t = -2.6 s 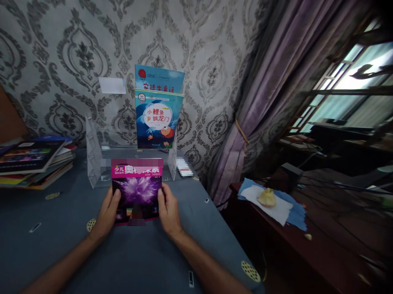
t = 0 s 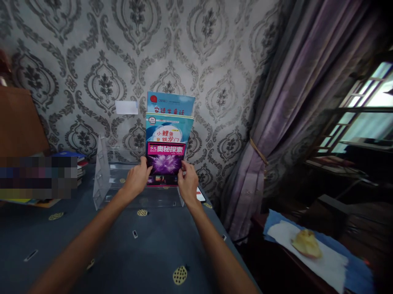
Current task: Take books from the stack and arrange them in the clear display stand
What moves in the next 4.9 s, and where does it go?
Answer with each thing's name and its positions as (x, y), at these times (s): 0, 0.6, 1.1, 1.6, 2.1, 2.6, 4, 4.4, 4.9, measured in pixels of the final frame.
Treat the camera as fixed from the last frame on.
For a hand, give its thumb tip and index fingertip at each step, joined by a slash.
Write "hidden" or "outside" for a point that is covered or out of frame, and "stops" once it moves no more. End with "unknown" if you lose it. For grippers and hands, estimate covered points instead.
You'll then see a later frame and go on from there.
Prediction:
dark blue military magazine: (29, 167) (29, 167) (29, 167) (29, 167) (29, 167) (29, 167) (29, 167) (23, 176) (13, 193)
left hand: (150, 167)/(147, 164) (149, 168)/(146, 165) (148, 167)/(146, 165) (149, 168)/(146, 166) (147, 165)/(146, 164) (146, 164)/(147, 167) (137, 170)/(138, 169) (67, 184)/(61, 169) (35, 201)/(47, 189)
right hand: (182, 170)/(179, 161) (182, 169)/(179, 163) (184, 168)/(181, 164) (184, 169)/(180, 166) (183, 169)/(180, 167) (180, 169)/(176, 164) (176, 167)/(179, 173) (150, 178)/(164, 193) (127, 234)/(144, 242)

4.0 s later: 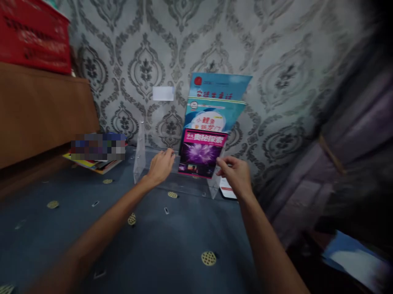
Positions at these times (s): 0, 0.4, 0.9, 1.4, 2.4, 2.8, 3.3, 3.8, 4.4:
dark blue military magazine: (92, 145) (91, 147) (87, 159) (100, 207) (157, 238) (158, 235) (159, 236) (159, 240) (161, 243)
left hand: (171, 155)/(171, 155) (114, 159)/(110, 146) (95, 168)/(102, 160) (125, 219)/(129, 210) (138, 220)/(144, 214) (141, 209)/(146, 199) (141, 210)/(147, 202) (141, 210)/(143, 206) (162, 249)/(167, 218)
right hand: (214, 157)/(216, 165) (186, 163)/(198, 181) (160, 209)/(174, 220) (162, 216)/(172, 232) (155, 227)/(153, 224) (151, 236)/(148, 221) (157, 236)/(161, 213) (179, 244)/(184, 220) (179, 243)/(183, 220)

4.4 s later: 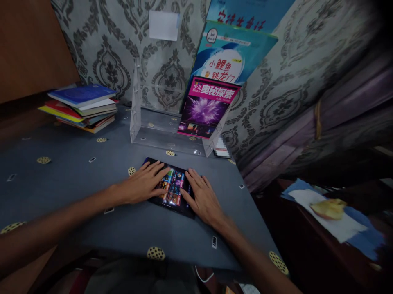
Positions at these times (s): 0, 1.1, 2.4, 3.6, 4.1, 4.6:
left hand: (166, 193)/(169, 171) (156, 208)/(164, 183) (166, 179)/(171, 173) (146, 202)/(160, 190) (144, 198)/(152, 193) (143, 195)/(151, 190)
right hand: (180, 189)/(183, 173) (171, 206)/(167, 192) (204, 180)/(197, 169) (193, 190)/(189, 179) (157, 194)/(149, 182) (149, 173)/(145, 164)

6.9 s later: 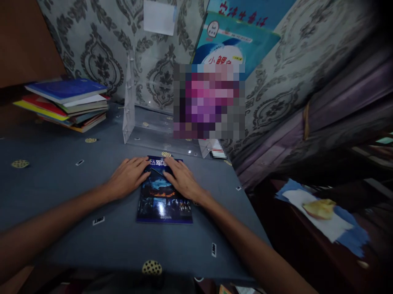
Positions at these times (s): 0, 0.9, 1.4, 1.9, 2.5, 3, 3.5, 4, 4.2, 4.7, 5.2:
left hand: (149, 172)/(151, 164) (147, 172)/(150, 162) (147, 172)/(150, 162) (147, 172)/(150, 165) (147, 172)/(149, 167) (147, 173)/(150, 165) (147, 173)/(150, 164) (177, 193)/(187, 189) (176, 216)/(190, 216) (154, 180)/(161, 172) (146, 176)/(151, 164)
right hand: (164, 173)/(162, 161) (183, 183)/(178, 171) (180, 229)/(179, 202) (179, 225)/(177, 202) (182, 223)/(180, 202) (152, 172)/(145, 159) (184, 170)/(176, 161) (183, 172)/(177, 161) (183, 172)/(177, 161) (178, 176)/(170, 170) (141, 231)/(127, 216)

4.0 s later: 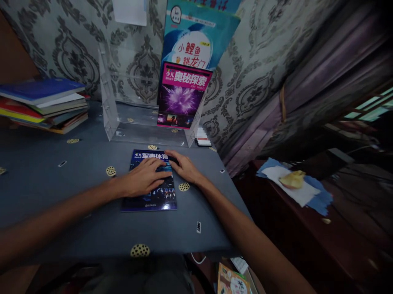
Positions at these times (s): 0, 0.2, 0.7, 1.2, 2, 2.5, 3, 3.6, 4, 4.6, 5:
dark blue military magazine: (150, 179) (151, 178) (150, 178) (149, 179) (150, 179) (149, 178) (149, 167) (171, 161) (177, 132) (190, 75) (188, 83)
left hand: (163, 181)/(173, 176) (162, 201)/(175, 199) (139, 171)/(147, 163) (132, 169)/(138, 158) (135, 165)/(139, 156) (139, 164)/(143, 159) (131, 153)/(137, 151) (161, 146)/(165, 146) (163, 119)/(166, 125) (165, 74)/(163, 80) (165, 83)/(161, 88)
right hand: (170, 162)/(163, 152) (169, 161)/(163, 152) (164, 166)/(156, 161) (129, 218)/(115, 207) (164, 186)/(159, 174) (165, 185)/(161, 171) (163, 175)/(159, 167) (184, 168)/(180, 162) (195, 141)/(189, 141) (200, 89)/(202, 86) (196, 97)/(197, 94)

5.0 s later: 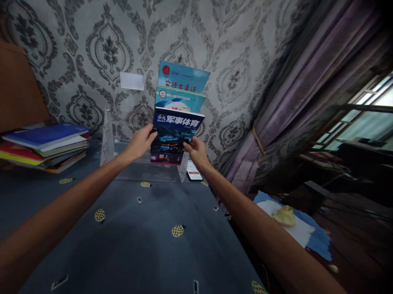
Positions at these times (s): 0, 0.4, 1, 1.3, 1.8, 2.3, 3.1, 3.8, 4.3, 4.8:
dark blue military magazine: (174, 132) (173, 139) (172, 141) stops
left hand: (156, 133)/(153, 136) (156, 136)/(154, 141) (156, 142)/(154, 144) (157, 142)/(150, 140) (154, 140)/(153, 143) (154, 141)/(152, 142) (155, 141)/(151, 142) (154, 141)/(151, 142) (153, 142)/(151, 144) (124, 154)/(125, 152)
right hand: (181, 142)/(183, 139) (183, 146)/(183, 143) (186, 151)/(186, 143) (185, 148)/(185, 142) (184, 147)/(181, 143) (185, 147)/(181, 143) (186, 147)/(183, 144) (185, 147)/(181, 145) (186, 151)/(182, 147) (178, 180)/(173, 179)

